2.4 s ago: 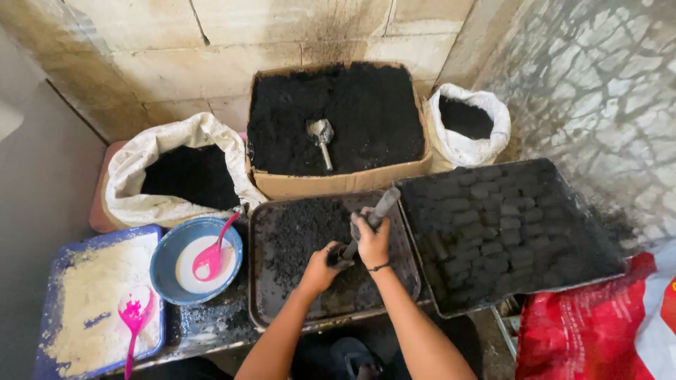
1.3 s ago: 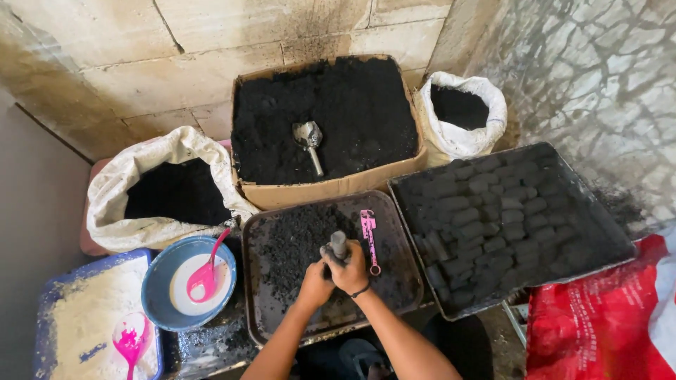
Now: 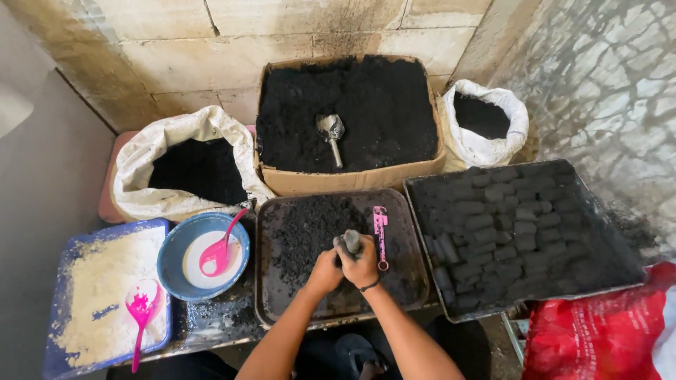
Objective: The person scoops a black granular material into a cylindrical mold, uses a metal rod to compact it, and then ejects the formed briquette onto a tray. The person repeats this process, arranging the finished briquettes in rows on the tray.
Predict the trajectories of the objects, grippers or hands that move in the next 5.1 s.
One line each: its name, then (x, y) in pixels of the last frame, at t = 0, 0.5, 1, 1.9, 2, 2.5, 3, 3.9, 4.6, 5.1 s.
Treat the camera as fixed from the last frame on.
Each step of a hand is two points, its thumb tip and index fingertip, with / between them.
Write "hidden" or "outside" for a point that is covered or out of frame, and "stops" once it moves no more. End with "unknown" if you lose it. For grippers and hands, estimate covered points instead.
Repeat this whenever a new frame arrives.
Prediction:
long dark metal rod: (351, 247) (348, 244) (361, 253) (364, 245) (365, 243) (374, 241) (368, 231) (395, 229) (375, 275) (390, 252)
cylindrical metal mold: (339, 262) (338, 263) (341, 259) (342, 257) (342, 257) (345, 256) (345, 257) (347, 256) stops
left hand: (350, 264)/(347, 259) (348, 267)/(347, 260) (357, 264)/(354, 248) stops
right hand: (335, 242)/(339, 247) (334, 241)/(343, 253) (347, 240)/(355, 255) (348, 236)/(355, 248) (349, 236)/(357, 247) (360, 227)/(367, 243) (354, 224)/(359, 240) (387, 211)/(392, 220) (378, 269)/(365, 269) (390, 265)/(381, 252)

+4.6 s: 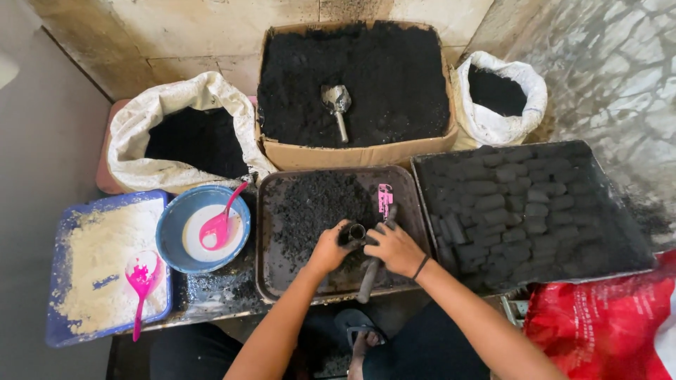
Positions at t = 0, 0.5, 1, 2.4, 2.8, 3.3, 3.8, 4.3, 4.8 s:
long dark metal rod: (377, 256) (393, 233) stops
cylindrical metal mold: (353, 234) (352, 234) (356, 235) (339, 203) (343, 208) (340, 204) (341, 202) (334, 199) (334, 204)
left hand: (359, 243)/(357, 230) (359, 243)/(356, 230) (361, 242)/(355, 229) (338, 200)/(348, 213) (352, 198)/(358, 212) (350, 193)/(354, 209) (343, 193)/(350, 206) (338, 196)/(347, 206) (334, 201)/(343, 207)
right hand: (380, 250)/(367, 249) (392, 246)/(384, 233) (356, 258)/(362, 223) (340, 229)/(351, 206) (352, 216)/(360, 213) (347, 214)/(354, 208) (344, 224)/(354, 205) (381, 238)/(398, 233) (385, 249)/(397, 248)

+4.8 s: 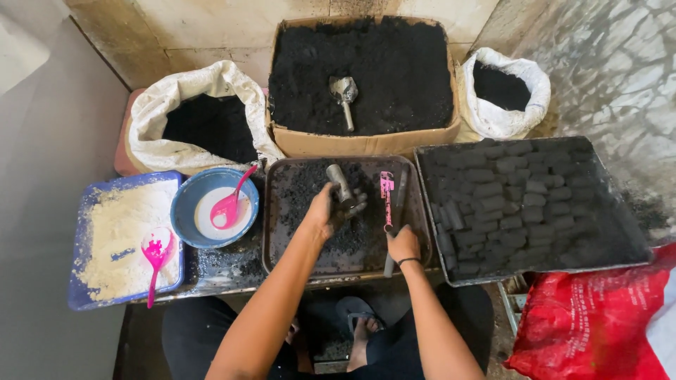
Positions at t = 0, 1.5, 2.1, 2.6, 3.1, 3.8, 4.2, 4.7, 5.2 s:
long dark metal rod: (396, 222) (367, 266) (373, 276) (388, 284) (391, 280) (401, 281) (371, 266) (332, 233) (335, 236)
cylindrical metal mold: (340, 185) (340, 163) (356, 182) (388, 201) (395, 212) (399, 220) (349, 206) (290, 194) (297, 195)
left hand: (340, 181)/(348, 188) (343, 158)/(351, 172) (361, 178)/(368, 189) (393, 208)/(389, 217) (409, 215)/(397, 228) (416, 222)/(403, 239) (364, 200)/(353, 212) (304, 191)/(288, 206) (320, 198)/(293, 213)
right hand: (387, 233)/(399, 233) (366, 256)/(367, 272) (371, 263)/(374, 279) (387, 266)/(389, 277) (391, 257)/(384, 266) (397, 255)/(394, 267) (354, 255)/(363, 245) (389, 205)/(403, 206) (386, 202)/(398, 196)

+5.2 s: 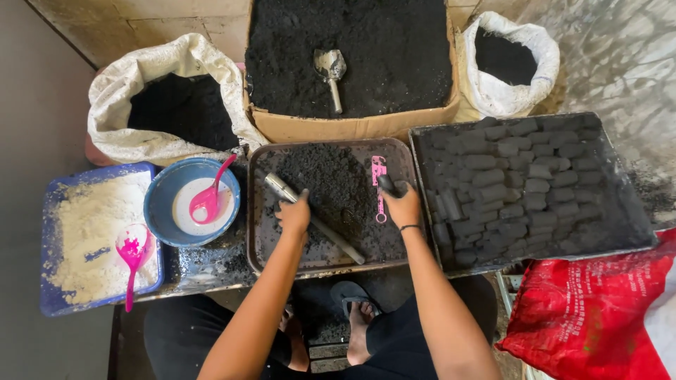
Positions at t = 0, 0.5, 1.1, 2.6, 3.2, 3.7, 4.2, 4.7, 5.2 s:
black charcoal briquette: (388, 186) (365, 184) (354, 180) (355, 195) (351, 193) (353, 189) (357, 191) (344, 184) (344, 186)
left hand: (307, 191)/(280, 206) (345, 186)/(345, 176) (354, 179)/(354, 180) (356, 193)/(356, 183) (357, 195)/(359, 185) (359, 193)/(360, 186) (359, 192)/(359, 182) (355, 182)/(355, 174) (357, 182)/(352, 172)
right hand: (380, 191)/(393, 185) (367, 195)/(372, 173) (346, 201)/(367, 162) (344, 212)/(351, 168) (348, 213)/(358, 161) (349, 207)/(360, 164) (352, 208)/(358, 177) (351, 201)/(375, 154) (349, 204)/(368, 161)

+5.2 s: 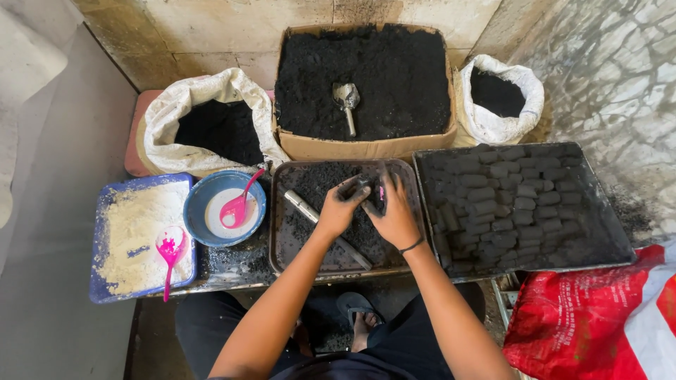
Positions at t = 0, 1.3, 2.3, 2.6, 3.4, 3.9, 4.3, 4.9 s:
black charcoal briquette: (361, 188) (360, 198) (368, 199) (371, 199) (381, 210) (470, 191) (457, 173) (457, 179)
left hand: (370, 187)/(366, 179) (359, 189)/(367, 188) (365, 193)/(363, 192) (374, 198)/(370, 194) (388, 197)/(373, 199) (342, 226)/(334, 211) (329, 232)/(324, 218) (340, 232)/(335, 216)
right hand: (362, 206)/(379, 171) (367, 203)/(379, 164) (360, 210)/(366, 178) (364, 210)/(372, 180) (379, 224)/(388, 190) (454, 222)/(444, 190) (444, 201)/(435, 173) (449, 205)/(434, 180)

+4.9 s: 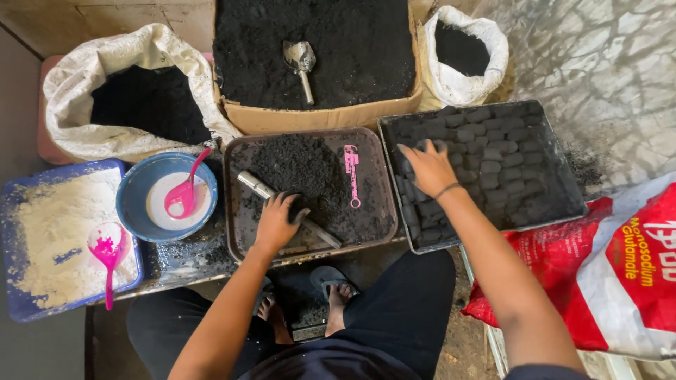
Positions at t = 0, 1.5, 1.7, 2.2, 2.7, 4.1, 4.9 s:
long dark metal rod: (299, 216) (292, 211) (293, 207) (324, 215) (350, 194) (361, 192) (361, 192)
cylindrical metal mold: (256, 185) (258, 187) (257, 184) (287, 184) (241, 149) (247, 196) (326, 182)
left hand: (304, 213)/(298, 196) (271, 204)/(264, 202) (269, 200)/(259, 200) (303, 185)/(291, 182) (251, 144)/(241, 148) (256, 201)/(230, 193) (318, 196)/(301, 176)
right hand: (417, 174)/(401, 149) (314, 237)/(318, 223) (318, 235)/(323, 220) (344, 236)/(349, 233) (372, 235)/(374, 237) (340, 156)/(351, 150) (324, 180)/(328, 171)

